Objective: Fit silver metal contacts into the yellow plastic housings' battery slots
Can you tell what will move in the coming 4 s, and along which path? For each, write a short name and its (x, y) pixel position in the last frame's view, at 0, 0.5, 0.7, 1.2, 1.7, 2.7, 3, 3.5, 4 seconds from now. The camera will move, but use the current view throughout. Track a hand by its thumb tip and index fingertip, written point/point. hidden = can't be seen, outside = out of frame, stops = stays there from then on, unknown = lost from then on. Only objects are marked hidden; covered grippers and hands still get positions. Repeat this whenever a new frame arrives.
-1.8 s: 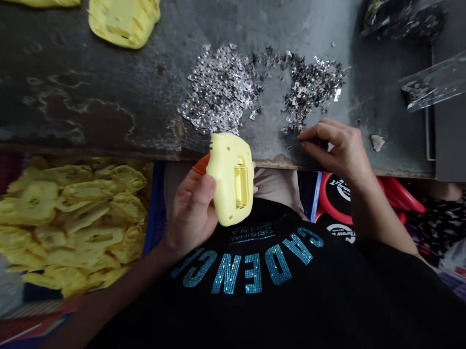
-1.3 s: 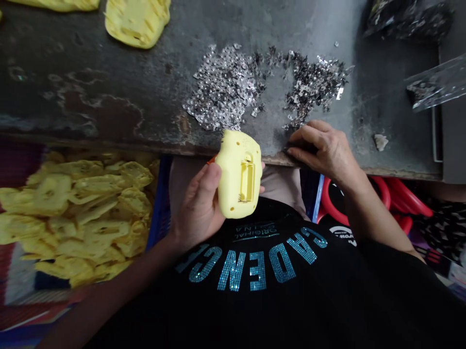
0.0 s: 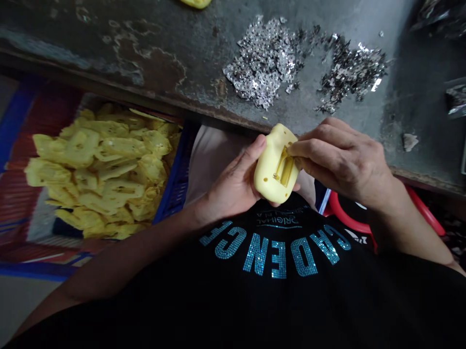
yellow plastic housing: (277, 165) (281, 162) (277, 168) (265, 160) (209, 123) (285, 175) (287, 176) (281, 171) (283, 167)
left hand: (273, 134)/(293, 145) (277, 155)/(283, 133) (275, 181)/(277, 137) (251, 182)/(257, 156) (192, 128)/(214, 96) (275, 159)/(296, 145) (279, 162)/(298, 147) (276, 164)/(287, 139) (278, 169)/(285, 142)
right hand: (296, 159)/(290, 161) (287, 162)/(286, 128) (277, 167)/(281, 127) (273, 160)/(277, 120) (275, 104)/(275, 109) (297, 157)/(299, 160) (299, 160)/(300, 163) (291, 160)/(295, 161) (289, 165)/(291, 129)

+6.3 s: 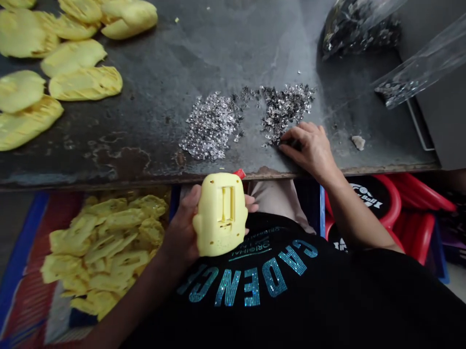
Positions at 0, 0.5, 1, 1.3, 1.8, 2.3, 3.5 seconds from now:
yellow plastic housing: (221, 214) (228, 212) (230, 210) (231, 209) (237, 207) (245, 209) (252, 221)
small silver metal contact: hidden hidden hidden (286, 138) (306, 147) (295, 160) (258, 196)
left hand: (195, 181)/(240, 185) (212, 181)/(247, 182) (217, 182)/(249, 184) (221, 180)/(251, 184) (221, 180)/(251, 184) (233, 179)/(264, 185) (241, 187)/(273, 185)
right hand: (283, 144)/(282, 144) (291, 150)/(286, 145) (286, 139)/(281, 138) (291, 137)/(289, 138) (313, 147)/(309, 146) (293, 164)/(293, 164) (270, 201)/(251, 201)

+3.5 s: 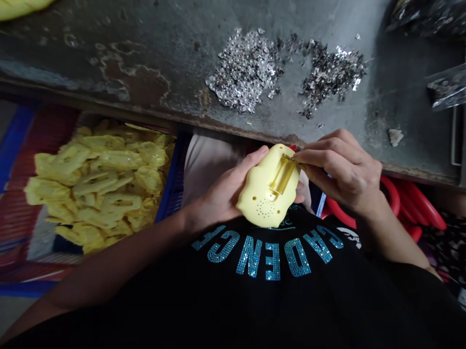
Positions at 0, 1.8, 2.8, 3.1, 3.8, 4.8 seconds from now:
yellow plastic housing: (269, 186) hidden (268, 171) (270, 173) (275, 167) (219, 154)
small silver metal contact: hidden (321, 125) (283, 160) (283, 161) (287, 164) hidden
right hand: (300, 167)/(286, 160) (315, 133)/(313, 129) (282, 168)/(283, 165) (286, 170)/(284, 168) (283, 171)/(287, 138) (257, 123)/(256, 108)

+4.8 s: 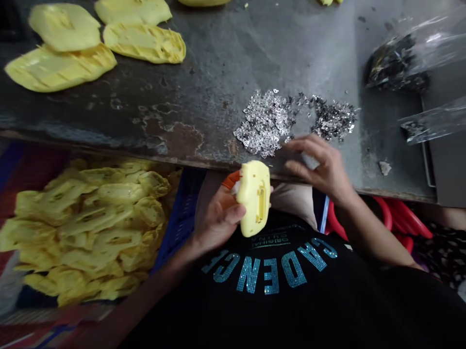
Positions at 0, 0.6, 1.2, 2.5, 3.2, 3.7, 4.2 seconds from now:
yellow plastic housing: (254, 198) (249, 191) (272, 199) (282, 199) (294, 213) stops
small silver metal contact: hidden hidden (311, 168) hidden (308, 202) (300, 202) (302, 201)
left hand: (247, 206)/(250, 177) (240, 193)/(251, 171) (271, 200)/(273, 182) (274, 206)/(274, 181) (291, 201)/(305, 196) (286, 203)/(300, 196) (284, 201)/(297, 189)
right hand: (281, 167)/(278, 154) (293, 149)/(293, 153) (320, 167)/(312, 165) (308, 191)/(309, 188) (312, 204)/(304, 205) (304, 201)/(302, 207) (299, 208)/(301, 203)

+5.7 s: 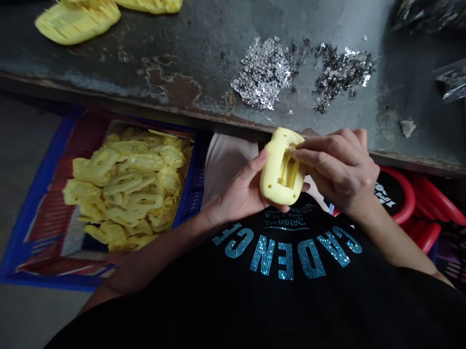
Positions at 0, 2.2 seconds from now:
yellow plastic housing: (284, 167) (264, 144)
left hand: (276, 151)/(299, 152) (259, 144)/(254, 139)
right hand: (302, 162)/(287, 154) (272, 134)/(284, 79)

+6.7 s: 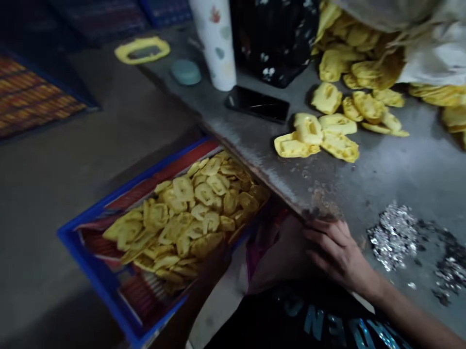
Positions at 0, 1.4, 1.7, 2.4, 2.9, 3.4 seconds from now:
yellow plastic housing: (308, 128) (415, 297) outside outside (340, 297) (368, 303)
left hand: (241, 244)/(238, 236) (362, 322)/(429, 333) (383, 338)/(371, 315) (345, 338)/(354, 322) (339, 286)/(339, 274) (375, 280)/(386, 287)
right hand: (312, 248)/(304, 237) outside/(407, 306) outside/(352, 331) (441, 298)/(431, 286) (454, 302)/(444, 298) (446, 294)/(435, 289)

